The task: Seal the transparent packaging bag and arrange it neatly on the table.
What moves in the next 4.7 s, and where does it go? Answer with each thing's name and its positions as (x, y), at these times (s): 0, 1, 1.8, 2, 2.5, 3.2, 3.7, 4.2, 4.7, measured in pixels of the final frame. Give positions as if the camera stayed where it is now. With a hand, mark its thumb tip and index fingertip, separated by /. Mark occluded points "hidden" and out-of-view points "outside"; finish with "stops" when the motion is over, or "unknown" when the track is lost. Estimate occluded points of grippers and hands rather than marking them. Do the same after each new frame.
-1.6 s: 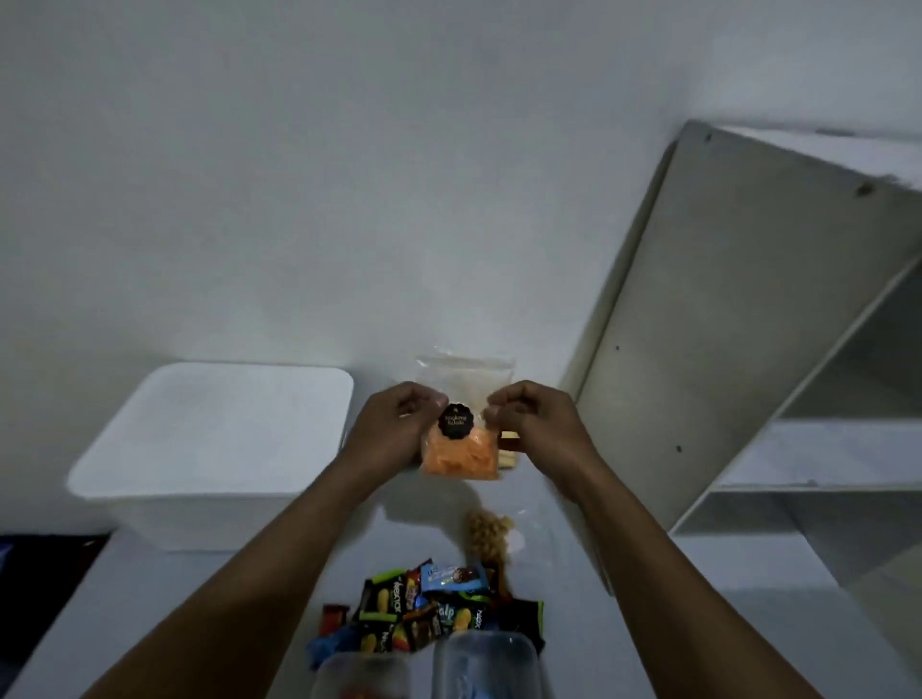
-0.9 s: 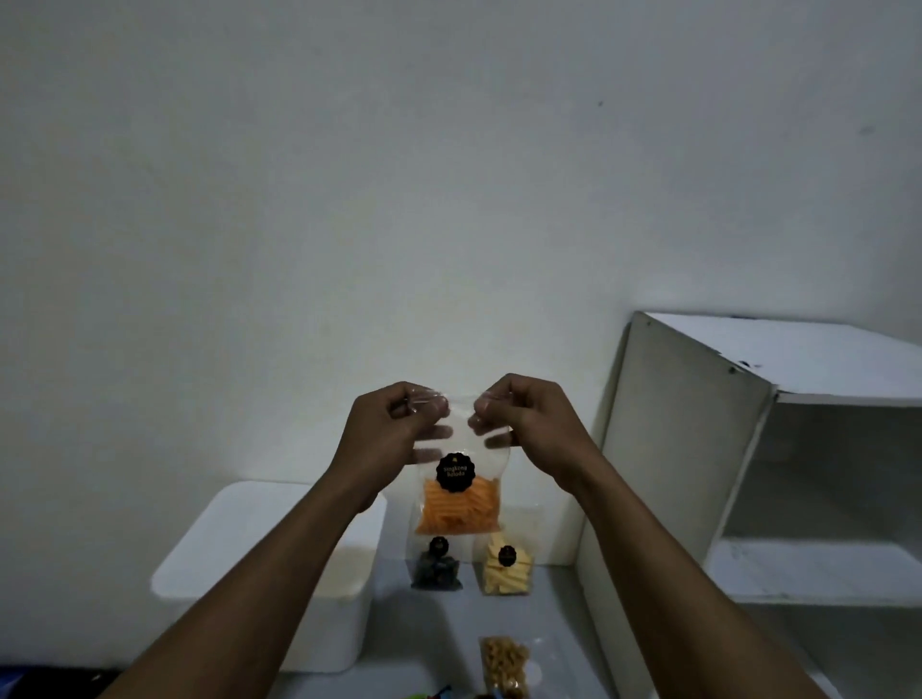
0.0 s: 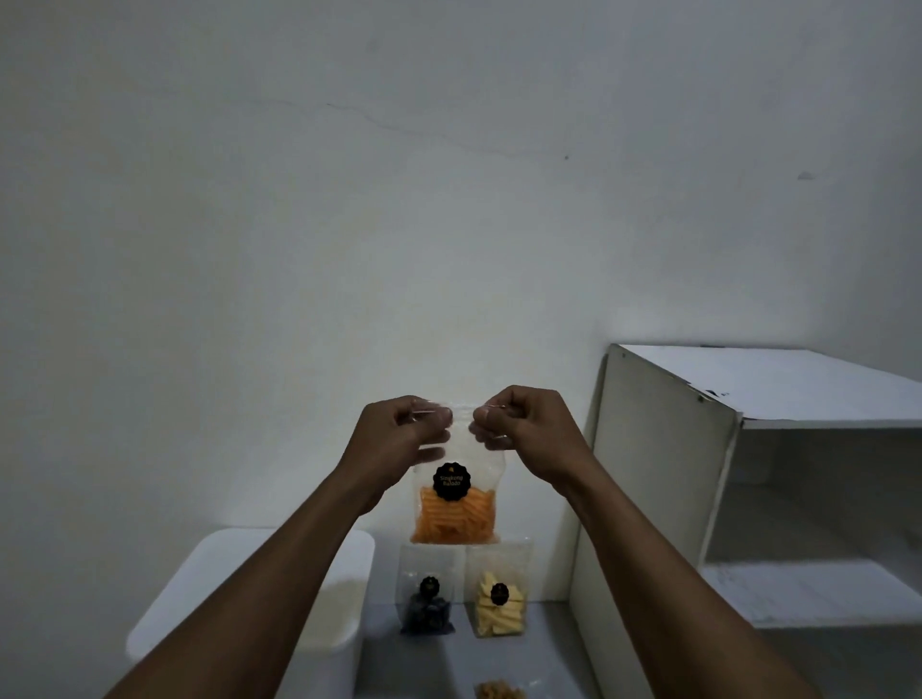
clear bag of orange snacks: (457, 480) (453, 470) (451, 485) (452, 524) (431, 617) stops
clear bag of brown nugget snacks: (511, 689) (511, 689) (511, 689) (511, 689) (511, 689) (511, 689) (529, 695) (515, 641) (501, 559)
left hand: (442, 416)/(445, 420) (441, 402)/(443, 410) (435, 439)/(432, 435) (434, 526)/(438, 519) (416, 612)/(411, 605) (465, 637)/(455, 616) outside/(511, 671) (495, 646)/(505, 616) (488, 550)/(503, 541)
right hand: (481, 414)/(484, 421) (469, 406)/(470, 411) (476, 483)/(478, 474) (476, 518)/(478, 511) (450, 614)/(449, 608) (487, 651)/(493, 627) outside/(560, 679) (521, 617)/(525, 576) (512, 492)/(520, 512)

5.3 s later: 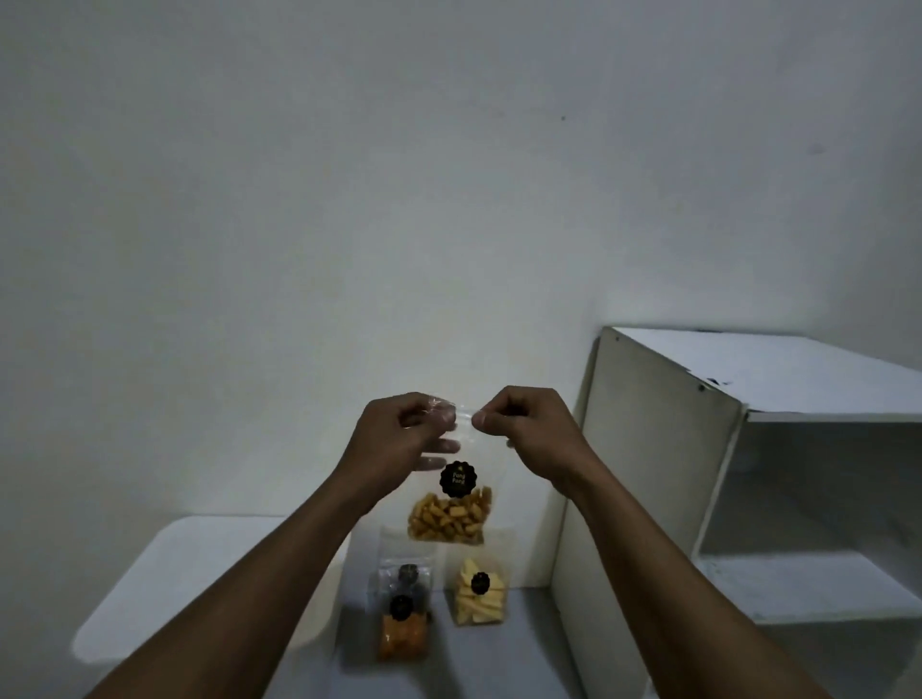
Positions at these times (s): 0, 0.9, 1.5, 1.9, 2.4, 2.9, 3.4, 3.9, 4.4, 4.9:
clear bag of brown nugget snacks: (455, 480) (444, 459) (456, 451) (458, 448) (462, 455) (457, 454) (451, 460) (441, 478) (433, 509) (460, 522)
left hand: (447, 415)/(453, 417) (444, 391)/(444, 397) (442, 386)/(444, 391) (441, 378)/(441, 389) (454, 380)/(451, 390) (463, 374)/(455, 406) (457, 415)/(465, 425) (451, 424)/(455, 439) (444, 451)/(451, 461) (447, 491)/(450, 482)
right hand: (476, 415)/(480, 422) (483, 396)/(483, 406) (495, 390)/(492, 400) (501, 388)/(499, 398) (497, 397)/(495, 405) (486, 406)/(479, 413) (473, 407)/(476, 430) (475, 434)/(469, 447) (470, 455)/(461, 467) (490, 512)/(483, 514)

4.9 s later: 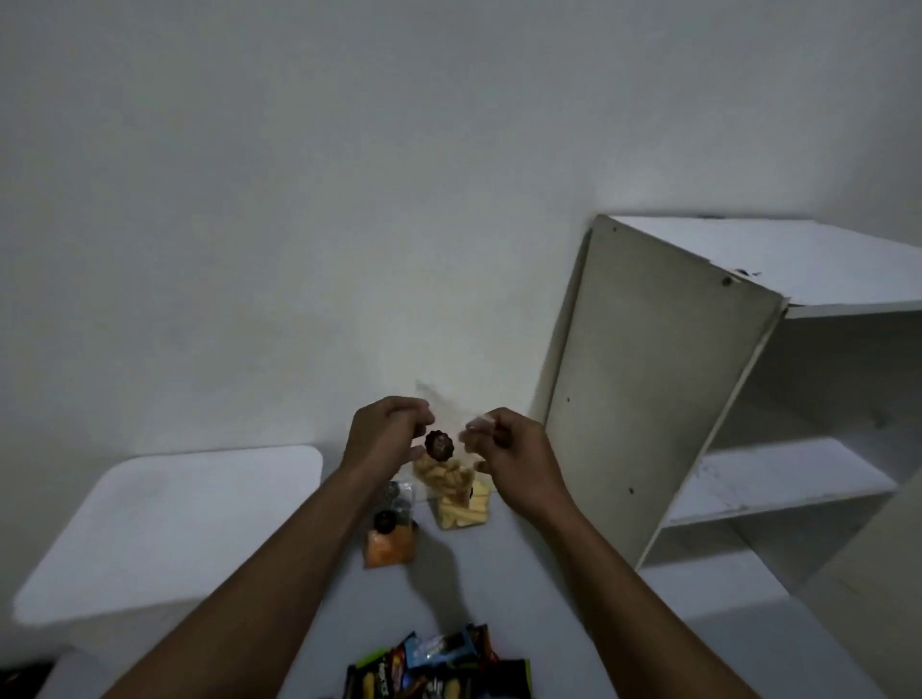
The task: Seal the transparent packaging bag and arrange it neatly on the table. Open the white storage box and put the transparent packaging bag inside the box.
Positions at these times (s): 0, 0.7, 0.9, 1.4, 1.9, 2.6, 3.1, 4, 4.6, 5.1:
clear bag of brown nugget snacks: (444, 451) (461, 512) (460, 521) stops
white storage box lid: (180, 527) (180, 527) (180, 527) (180, 527) (180, 527) (230, 523) (227, 519) (147, 557) outside outside
left hand: (426, 418)/(429, 408) (448, 521)/(448, 523) (442, 528)/(445, 528) (436, 500)/(428, 497) (278, 461)/(259, 447) (128, 545)/(52, 519) (129, 542)/(52, 519) outside outside outside
right hand: (475, 437)/(468, 440) (481, 521)/(480, 506) (479, 525)/(480, 517) (482, 497)/(492, 476) (353, 460)/(382, 439) (253, 523)/(306, 509) (261, 523)/(303, 503) (172, 579)/(249, 522) outside outside

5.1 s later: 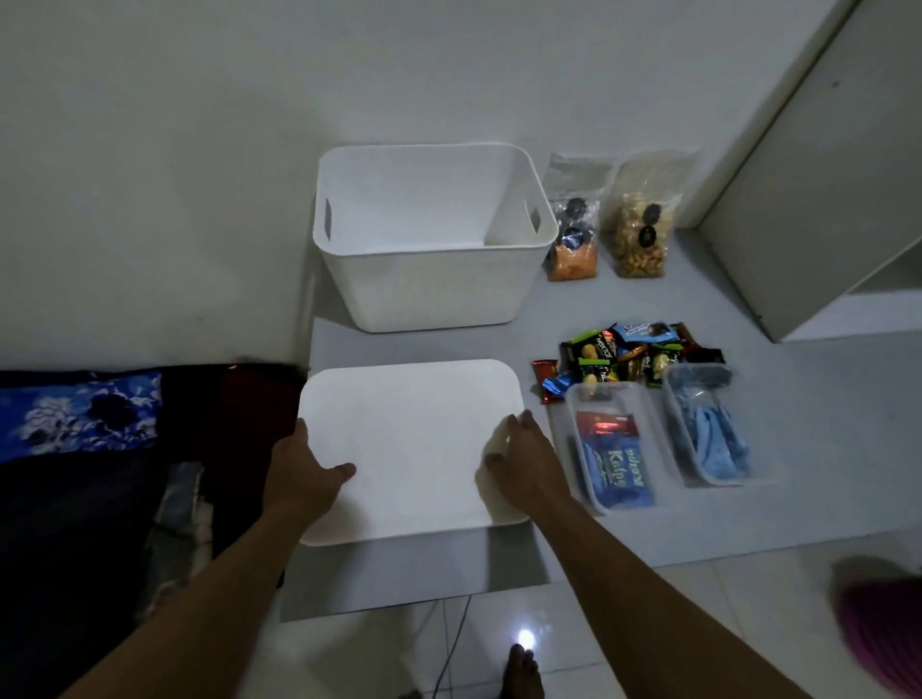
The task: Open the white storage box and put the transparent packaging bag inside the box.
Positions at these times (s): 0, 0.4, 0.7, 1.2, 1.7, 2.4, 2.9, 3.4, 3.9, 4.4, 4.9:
clear bag of orange snacks: (575, 242) (575, 242) (575, 242) (575, 242) (589, 237) (590, 243) (630, 172) (516, 64) (395, 140) (410, 208) (422, 225)
clear bag of brown nugget snacks: (645, 238) (645, 238) (645, 238) (645, 238) (652, 232) (652, 234) (705, 163) (650, 53) (486, 112) (461, 209) (469, 209)
white storage box lid: (412, 451) (413, 450) (419, 420) stops
left hand: (354, 469)/(297, 427) (360, 443)/(321, 408) (439, 386)/(417, 344) (664, 256)/(643, 232) (603, 223)/(584, 199) (593, 207)/(590, 209) (636, 113)/(644, 113) outside (385, 76)/(403, 79) (404, 163)/(416, 166) (416, 180)/(425, 183)
right hand: (494, 452)/(516, 412) (494, 440)/(512, 406) (534, 376)/(550, 337) (721, 228)/(729, 191) (678, 196)/(691, 169) (684, 204)/(677, 197) (748, 126)/(717, 99) outside (512, 53)/(481, 44) (482, 172)/(466, 172) (493, 175)/(476, 169)

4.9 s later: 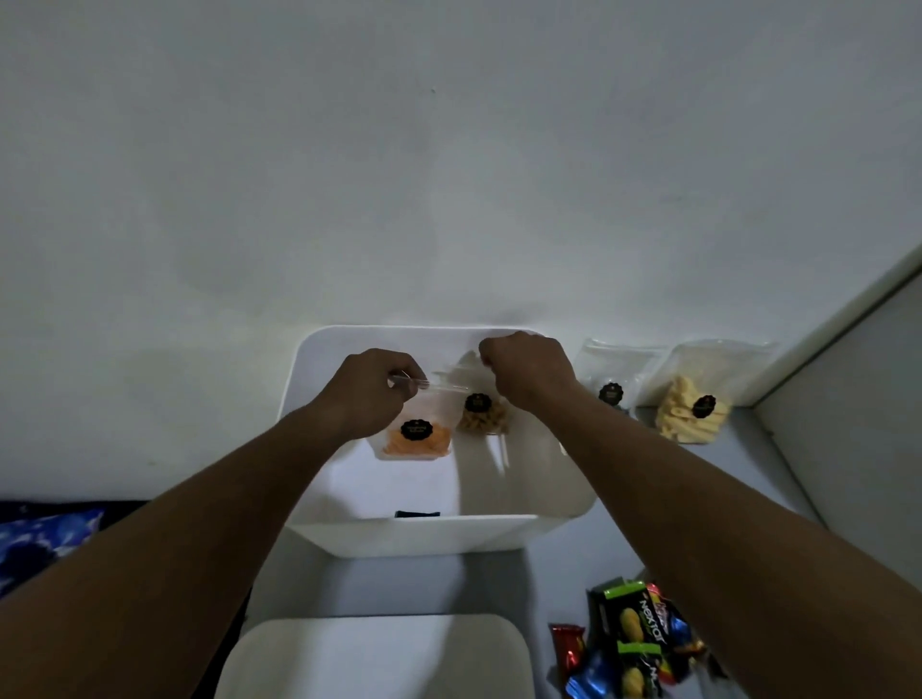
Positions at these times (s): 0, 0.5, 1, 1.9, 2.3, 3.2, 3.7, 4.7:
clear bag of orange snacks: (418, 425) (481, 424) (487, 433) stops
clear bag of brown nugget snacks: (480, 401) hidden hidden (509, 401) (509, 401) (509, 401) hidden hidden
clear bag of dark snacks: (611, 388) (611, 388) (611, 388) (611, 388) (619, 396) (633, 399) (687, 330) (367, 360)
clear bag of yellow stick snacks: (702, 399) (702, 399) (702, 399) (702, 399) (709, 406) (721, 411) (807, 366) (498, 413)
left hand: (413, 382)/(425, 386) (464, 391)/(482, 388) (485, 383)/(474, 362) (625, 382)/(627, 341) (614, 377)/(613, 341) (626, 370)/(628, 364) (674, 273)/(686, 250) (345, 283)/(366, 279)
right hand: (512, 368)/(492, 355) (565, 375)/(553, 337) (557, 373)/(560, 343) (750, 394)/(751, 344) (755, 376)/(748, 360) (773, 371)/(742, 350) (871, 296)/(816, 269) (567, 354)/(508, 320)

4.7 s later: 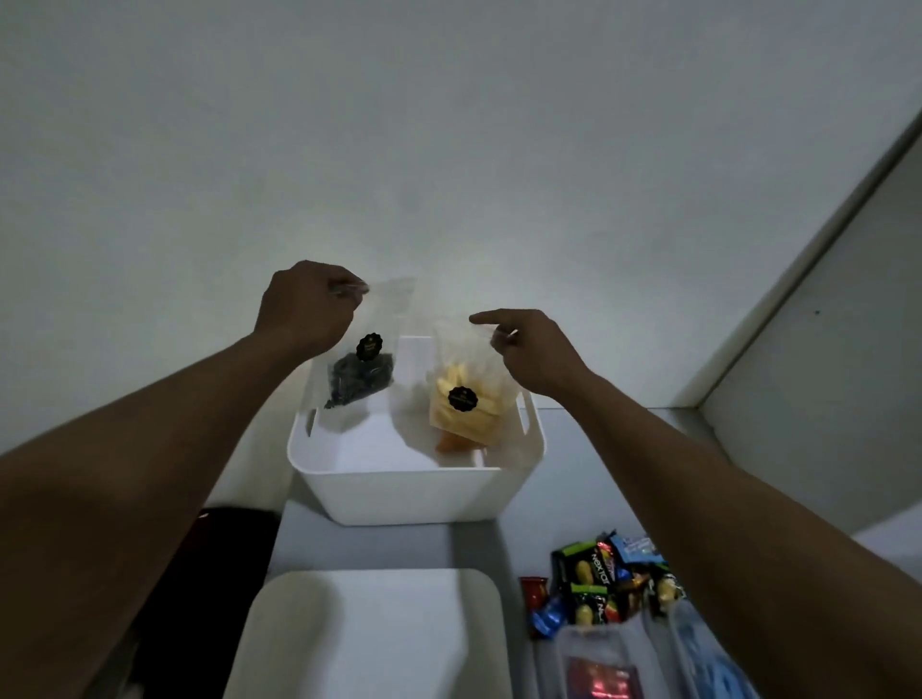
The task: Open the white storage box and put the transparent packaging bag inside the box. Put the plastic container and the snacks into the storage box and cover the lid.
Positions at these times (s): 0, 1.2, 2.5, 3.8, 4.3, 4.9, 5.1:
clear bag of dark snacks: (369, 349) (443, 406) (490, 430) stops
clear bag of yellow stick snacks: (465, 391) (500, 424) stops
clear container with blue and red wafer packs: (602, 667) (602, 667) (602, 667) outside outside outside outside
clear container with light blue packs: (709, 657) (709, 657) (709, 657) (709, 657) (709, 657) outside outside
left hand: (354, 294)/(369, 292) (428, 359)/(442, 359) (497, 413)/(489, 397) outside/(596, 681) outside/(732, 655) outside/(773, 656) outside/(749, 626)
right hand: (514, 345)/(472, 322) (534, 390)/(526, 363) (550, 392)/(558, 374) outside/(662, 671) outside/(797, 648) outside/(815, 647) outside/(824, 637)

